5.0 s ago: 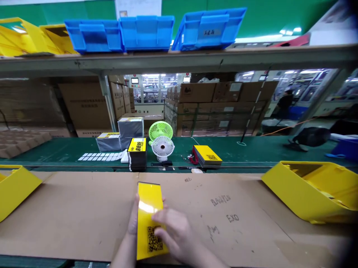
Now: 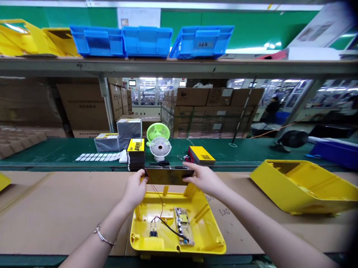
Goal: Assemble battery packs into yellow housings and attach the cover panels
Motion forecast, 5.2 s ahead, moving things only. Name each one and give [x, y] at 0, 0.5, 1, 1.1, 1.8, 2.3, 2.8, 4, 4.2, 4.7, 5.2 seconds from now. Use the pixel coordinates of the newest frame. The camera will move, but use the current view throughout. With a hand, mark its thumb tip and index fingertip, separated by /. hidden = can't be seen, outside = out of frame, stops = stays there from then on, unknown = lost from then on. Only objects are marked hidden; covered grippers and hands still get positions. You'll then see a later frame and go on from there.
yellow QR-code panel with wire: [169, 176] [166, 187] [166, 188] [166, 188] [170, 189] [173, 189] [173, 179] [176, 183] stops
yellow plastic housing: [176, 220] [187, 225] [186, 223] [186, 224] [187, 224] [188, 224] [190, 222] [179, 197] [179, 196] [178, 201] [178, 201]
yellow cover panel with Chinese lettering: [136, 144] [136, 144] [136, 144] [136, 144] [136, 144] [136, 144] [136, 144] [136, 144] [137, 145] [150, 140] [172, 232]
white 3M backing paper: hidden hidden hidden hidden hidden hidden hidden hidden hidden [150, 140] [172, 232]
left hand: [148, 177]/[153, 174] [150, 185]/[158, 179] [152, 181]/[153, 185] [152, 182]/[152, 186] [149, 186]/[151, 186] [146, 186]/[151, 185] [144, 182]/[150, 182] [145, 155]/[140, 146] [138, 161]/[136, 151] [133, 144]/[128, 136] [182, 206]/[177, 181]
right hand: [186, 177]/[183, 165] [174, 185]/[168, 180] [156, 189]/[166, 190] [154, 193]/[162, 194] [179, 193]/[173, 192] [190, 183]/[185, 175] [197, 175]/[196, 178] [182, 180]/[180, 168] [183, 175]/[180, 168] [192, 166]/[187, 162] [182, 191]/[180, 192]

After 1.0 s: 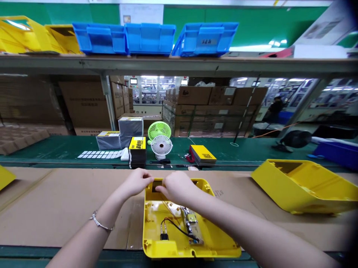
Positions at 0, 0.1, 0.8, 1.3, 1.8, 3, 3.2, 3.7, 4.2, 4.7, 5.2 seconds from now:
yellow QR-code panel with wire: [168, 185] [168, 185] [171, 186] [174, 186] [175, 176] [179, 179] stops
yellow plastic housing: [187, 220] [187, 220] [188, 220] [188, 220] [190, 218] [180, 196] [180, 195] [183, 201] stops
yellow cover panel with Chinese lettering: [138, 142] [138, 142] [138, 142] [138, 142] [138, 142] [138, 142] [138, 144] [152, 138] [174, 227] [186, 225] [185, 224]
white 3M backing paper: hidden hidden hidden hidden hidden hidden hidden [152, 138] [174, 227] [186, 225] [184, 224]
left hand: [154, 178]/[154, 183] [153, 180]/[153, 183] [150, 184]/[152, 184] [147, 184]/[152, 183] [146, 180]/[151, 180] [146, 153]/[142, 145] [139, 160]/[137, 149] [136, 141]/[131, 134] [184, 203]/[178, 178] [176, 200]/[200, 201] [174, 200]/[202, 204]
right hand: [157, 186]/[167, 187] [155, 190]/[163, 191] [180, 190]/[174, 190] [192, 181]/[186, 173] [199, 173]/[197, 176] [184, 178]/[181, 166] [184, 174]/[181, 166] [193, 165]/[189, 161] [184, 187]/[182, 189] [191, 186]/[187, 185] [193, 191]/[191, 196]

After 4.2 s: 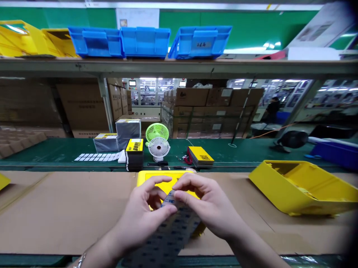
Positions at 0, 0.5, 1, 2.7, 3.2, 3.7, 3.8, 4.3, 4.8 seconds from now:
yellow cover panel with Chinese lettering: [165, 232] [176, 230] [175, 229] [135, 193] [135, 185] [147, 196] [161, 208] [176, 191] [172, 185]
white 3M backing paper: [165, 232] [177, 230] [175, 230] [189, 217] hidden hidden hidden hidden hidden
left hand: [175, 207]/[171, 181] [168, 204]/[193, 205] [165, 204]/[195, 208] [114, 167]/[144, 157] [113, 162]/[140, 154] [124, 171]/[153, 163] [135, 176]/[164, 171] [169, 218]/[170, 174] [171, 207]/[166, 176]
right hand: [176, 191]/[174, 193] [183, 189]/[179, 189] [185, 194]/[182, 200] [232, 212]/[229, 211] unknown

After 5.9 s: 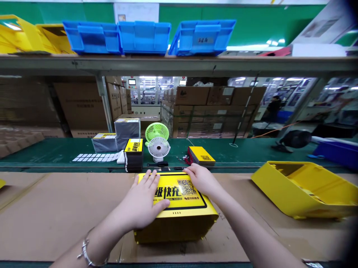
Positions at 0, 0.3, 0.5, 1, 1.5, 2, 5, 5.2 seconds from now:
yellow plastic housing: [175, 211] [175, 211] [175, 211] [175, 211] [175, 208] [214, 197] [282, 174] [282, 174]
yellow cover panel with Chinese lettering: [172, 191] [170, 191] [171, 192] [171, 191] [172, 182] hidden hidden hidden
left hand: [170, 201]/[161, 175] [174, 210]/[168, 177] [160, 204]/[156, 176] [153, 198]/[153, 177] [144, 224]/[136, 196] unknown
right hand: [184, 169]/[182, 173] [173, 200]/[169, 176] [187, 189]/[190, 171] [191, 200]/[188, 176] [203, 217]/[198, 218] [186, 222]/[179, 202] [200, 164]/[201, 164] [203, 169]/[201, 168]

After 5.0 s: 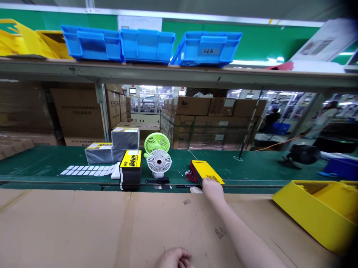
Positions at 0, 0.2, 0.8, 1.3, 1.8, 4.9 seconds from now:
yellow QR-code panel with wire: [207, 171] [208, 174] [254, 173] [160, 234] outside [148, 226]
right hand: [206, 184]/[206, 183] [209, 190]/[207, 188] [272, 210]/[278, 193] [185, 267]/[174, 255] [166, 213]/[162, 204] [166, 237]/[155, 225]

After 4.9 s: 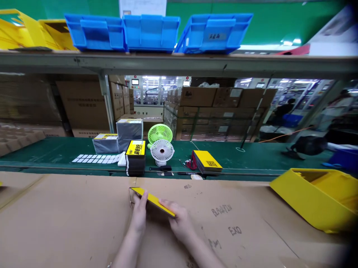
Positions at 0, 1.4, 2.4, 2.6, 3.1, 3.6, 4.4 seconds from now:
yellow QR-code panel with wire: [153, 201] [167, 203] [170, 202] stops
left hand: [146, 191]/[143, 186] [142, 190]/[146, 193] stops
right hand: [169, 211]/[159, 201] [176, 205]/[175, 203] [178, 203]/[178, 200] stops

